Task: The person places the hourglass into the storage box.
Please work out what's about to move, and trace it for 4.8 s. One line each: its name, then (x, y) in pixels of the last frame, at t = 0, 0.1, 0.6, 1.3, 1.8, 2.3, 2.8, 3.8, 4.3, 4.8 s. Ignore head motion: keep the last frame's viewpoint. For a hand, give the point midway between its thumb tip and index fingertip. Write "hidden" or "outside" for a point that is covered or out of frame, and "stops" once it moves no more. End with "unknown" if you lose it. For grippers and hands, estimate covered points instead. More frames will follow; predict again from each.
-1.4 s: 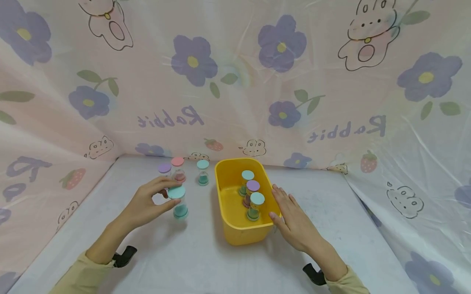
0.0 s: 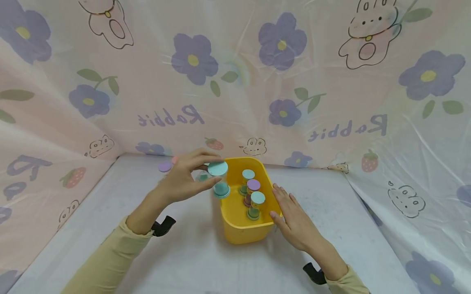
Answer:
teal hourglass: (220, 180) (225, 181) (245, 196) (258, 213) (261, 217) stops
left hand: (223, 173) (227, 175) (251, 191) (265, 211) (269, 216) (267, 217) (266, 217) (253, 192) (221, 171) (187, 162)

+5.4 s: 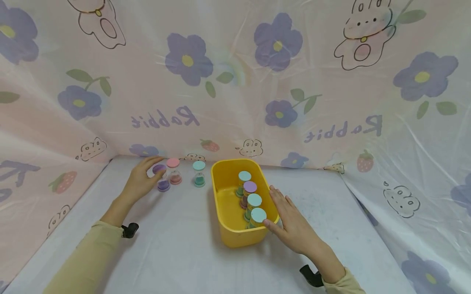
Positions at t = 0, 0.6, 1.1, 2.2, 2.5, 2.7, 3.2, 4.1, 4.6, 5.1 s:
purple hourglass: (161, 178) (162, 177) (161, 178) (166, 180) (170, 177) (174, 175) (184, 168) (212, 163) (224, 166) (231, 175)
left hand: (164, 166) (161, 169) (161, 170) (165, 171) (169, 168) (172, 165) (183, 159) (215, 155) (229, 159) (236, 169)

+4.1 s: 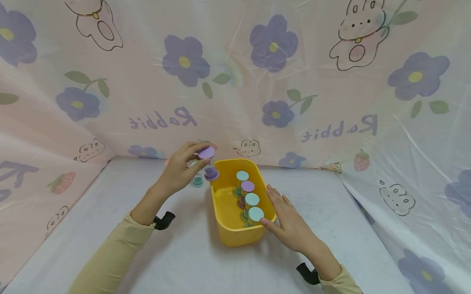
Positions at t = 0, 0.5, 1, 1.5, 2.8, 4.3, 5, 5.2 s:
purple hourglass: (209, 164) (221, 167) (227, 175) (229, 180) (228, 186) stops
left hand: (212, 155) (226, 160) (233, 169) (234, 176) (234, 180) (214, 157) (176, 154) (175, 158)

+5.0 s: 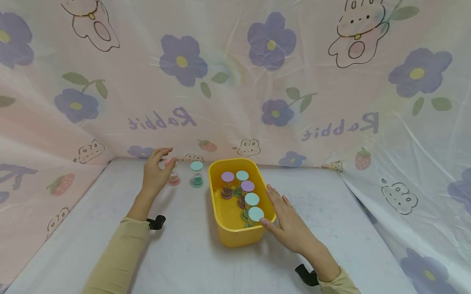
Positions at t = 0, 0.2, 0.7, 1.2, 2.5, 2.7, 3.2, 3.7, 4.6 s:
pink hourglass: (172, 172) (172, 172) (172, 172) (172, 173) (171, 172) (172, 172) (176, 171) (186, 168) (220, 176)
left hand: (175, 155) (174, 158) (173, 162) (172, 164) (171, 164) (172, 165) (177, 163) (187, 161) (224, 169)

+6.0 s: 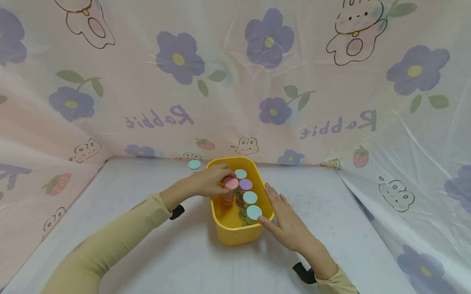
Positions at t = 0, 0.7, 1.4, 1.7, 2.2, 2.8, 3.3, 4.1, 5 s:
left hand: (235, 187) (236, 190) (236, 188) (235, 179) (218, 158) (203, 155) (199, 161) (198, 165) (194, 161)

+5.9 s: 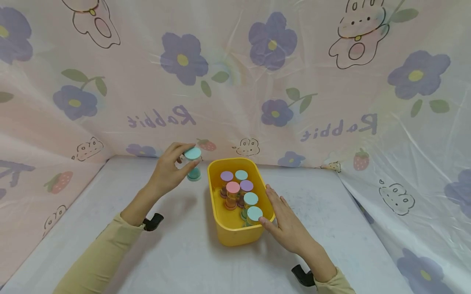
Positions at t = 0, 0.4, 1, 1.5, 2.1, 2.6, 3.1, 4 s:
teal hourglass: (193, 164) (201, 166) (219, 175) (231, 189) (235, 200) (235, 203) (235, 209) (234, 210)
left hand: (198, 155) (206, 157) (225, 167) (238, 184) (242, 195) (242, 200) (240, 207) (240, 208)

